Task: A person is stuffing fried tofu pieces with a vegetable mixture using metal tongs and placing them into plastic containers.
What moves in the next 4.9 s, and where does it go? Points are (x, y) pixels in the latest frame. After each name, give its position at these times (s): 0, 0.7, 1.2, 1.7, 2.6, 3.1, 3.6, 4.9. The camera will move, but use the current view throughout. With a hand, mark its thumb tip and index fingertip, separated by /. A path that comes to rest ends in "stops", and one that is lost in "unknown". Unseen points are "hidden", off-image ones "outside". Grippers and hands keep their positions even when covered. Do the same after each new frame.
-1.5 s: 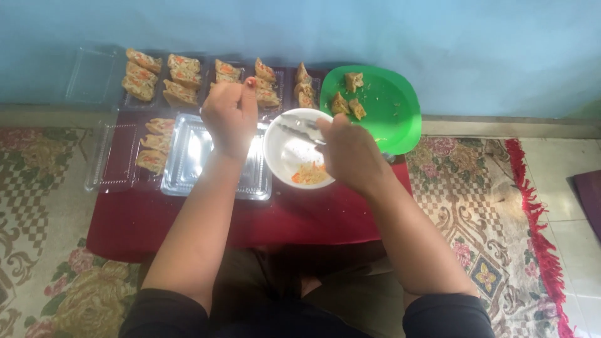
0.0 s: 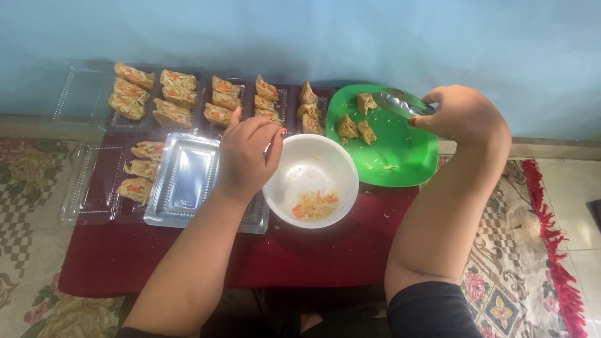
metal tongs: (406, 105) (390, 113) (395, 105) (397, 114) (331, 150) (364, 148) (365, 151) (385, 126)
fried tofu piece: (366, 102) (361, 103) (358, 107) (360, 109) (275, 120) (272, 130) (269, 136) (361, 113)
left hand: (278, 133)/(279, 131) (100, 83)/(101, 71) (109, 102)/(111, 96) (105, 77)/(108, 69) (288, 156)/(268, 114) (274, 161)/(270, 120) (274, 154)/(272, 122) (269, 136)/(273, 134)
right hand: (417, 125)/(428, 106) (401, 125)/(405, 111) (406, 124)/(411, 104) (411, 132)/(414, 113) (350, 161)/(335, 135) (387, 169)/(370, 131) (382, 172)/(368, 135) (397, 141)/(399, 117)

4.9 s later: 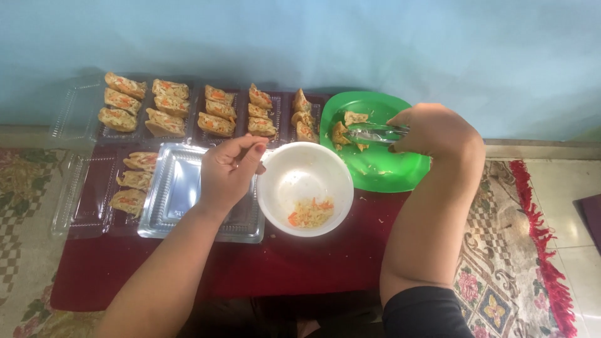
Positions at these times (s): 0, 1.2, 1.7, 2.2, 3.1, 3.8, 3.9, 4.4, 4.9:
metal tongs: (380, 134) (357, 161) (345, 154) (329, 157) (314, 154) (329, 154) stops
fried tofu piece: (341, 135) (267, 137) (273, 146) (273, 148) stops
left hand: (264, 147)/(268, 144) (262, 161)/(255, 128) (266, 168)/(261, 132) (269, 169)/(265, 135) (268, 169)/(263, 134) (264, 173)/(261, 135) stops
right hand: (392, 150)/(394, 125) (383, 180)/(360, 144) (364, 170)/(343, 136) (340, 167)/(331, 143) (347, 161)/(325, 142) (353, 167)/(329, 143) (347, 170)/(331, 143) (352, 165)/(332, 144) (357, 168)/(334, 144)

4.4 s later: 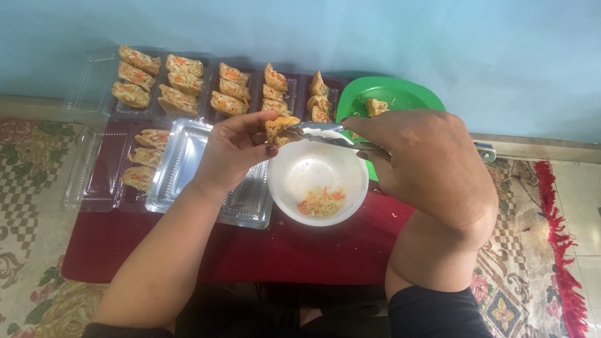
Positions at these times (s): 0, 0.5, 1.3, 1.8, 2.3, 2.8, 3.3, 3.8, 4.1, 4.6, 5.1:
metal tongs: (347, 137) (348, 138) (340, 140) (331, 139) (338, 151) (347, 184) (326, 200) (353, 177) (337, 168) (336, 161) (345, 165)
fried tofu piece: (282, 130) (283, 130) (283, 126) (281, 124) (276, 129) (272, 131) (266, 134) (286, 147) (289, 155) stops
left hand: (274, 153)/(274, 115) (276, 155)/(277, 116) (276, 150)/(277, 110) (280, 157)/(276, 108) (278, 148)/(276, 110) (283, 147)/(272, 114) (278, 144)/(270, 118) (283, 166)/(283, 128) (283, 173)/(290, 144) stops
right hand: (371, 149)/(351, 125) (376, 153)/(353, 126) (350, 155)/(343, 127) (359, 150)/(332, 122) (349, 174)/(341, 130) (370, 175)/(361, 176) (350, 192)/(347, 201) (381, 192)/(360, 170) (352, 184)/(341, 154) (350, 184)/(343, 148) (364, 187)/(356, 155)

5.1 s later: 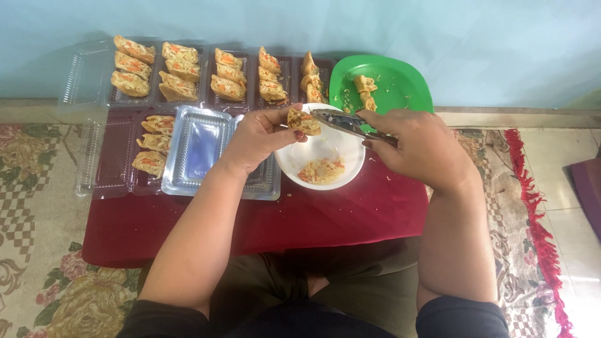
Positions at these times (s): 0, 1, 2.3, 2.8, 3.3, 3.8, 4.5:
metal tongs: (355, 127) (348, 129) (354, 138) (348, 139) (340, 134) (350, 127) (351, 155)
left hand: (302, 140)/(301, 110) (299, 137)/(301, 105) (300, 140)/(297, 108) (298, 141)/(297, 106) (298, 140)/(294, 106) (297, 136)/(292, 106) (294, 132)/(287, 102)
right hand: (374, 145)/(364, 117) (364, 145)/(351, 117) (369, 155)/(361, 140) (362, 156)/(355, 141) (351, 148)/(345, 134) (366, 142)/(354, 118) (369, 167)/(373, 154)

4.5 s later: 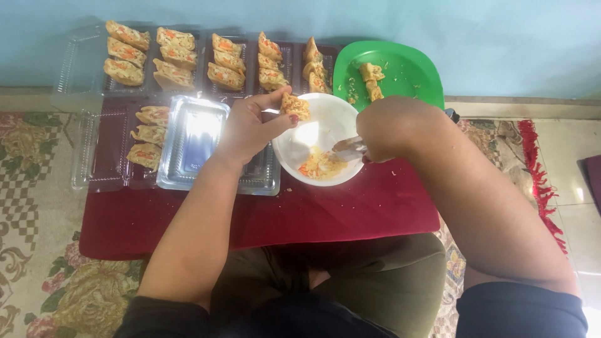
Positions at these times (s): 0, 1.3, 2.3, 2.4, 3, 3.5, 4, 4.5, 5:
metal tongs: (352, 148) (344, 116) (363, 133) (344, 138) (345, 131) stops
left hand: (293, 124)/(286, 93) (293, 128)/(297, 99) (287, 121)/(294, 105) (287, 123)/(294, 105) (292, 107)/(299, 99) (274, 104)/(289, 89) (299, 117)/(296, 93) (294, 117)/(293, 94) (292, 119)/(295, 97)
right hand: (371, 161)/(375, 147) (363, 131)/(349, 104) (372, 149)/(363, 122) (350, 153)/(342, 128) (326, 133)/(320, 97) (313, 103)/(301, 98) (318, 100)/(305, 100) (319, 103)/(304, 98) (308, 103)/(297, 97)

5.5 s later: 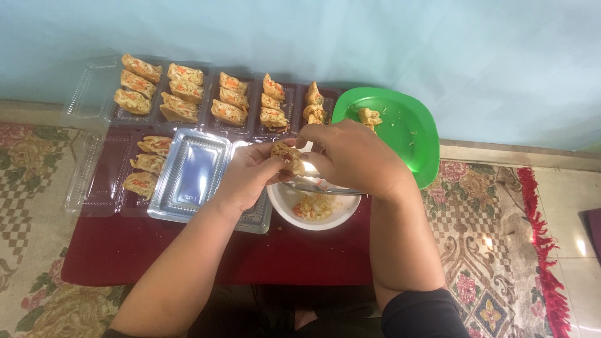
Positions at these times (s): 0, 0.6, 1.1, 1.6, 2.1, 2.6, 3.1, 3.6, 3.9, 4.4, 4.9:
metal tongs: (336, 189) (336, 189) (324, 187) (360, 178) (347, 198) (332, 201) (365, 152) (352, 149) (355, 148) (345, 150) (339, 154)
left hand: (288, 161)/(293, 146) (288, 163)/(296, 141) (287, 167)/(290, 145) (284, 157)/(290, 139) (290, 168)/(295, 149) (291, 179)/(292, 140) (293, 172)/(290, 139) (294, 175)/(294, 143) stops
right hand: (310, 155)/(299, 148) (324, 179)/(326, 157) (328, 205)/(336, 177) (369, 195)/(362, 163) (363, 202)/(356, 195) (349, 190)/(350, 197) (392, 167)/(369, 139) (364, 162)/(345, 136) (379, 164)/(354, 131) (369, 164)/(347, 141) (354, 162)/(343, 147)

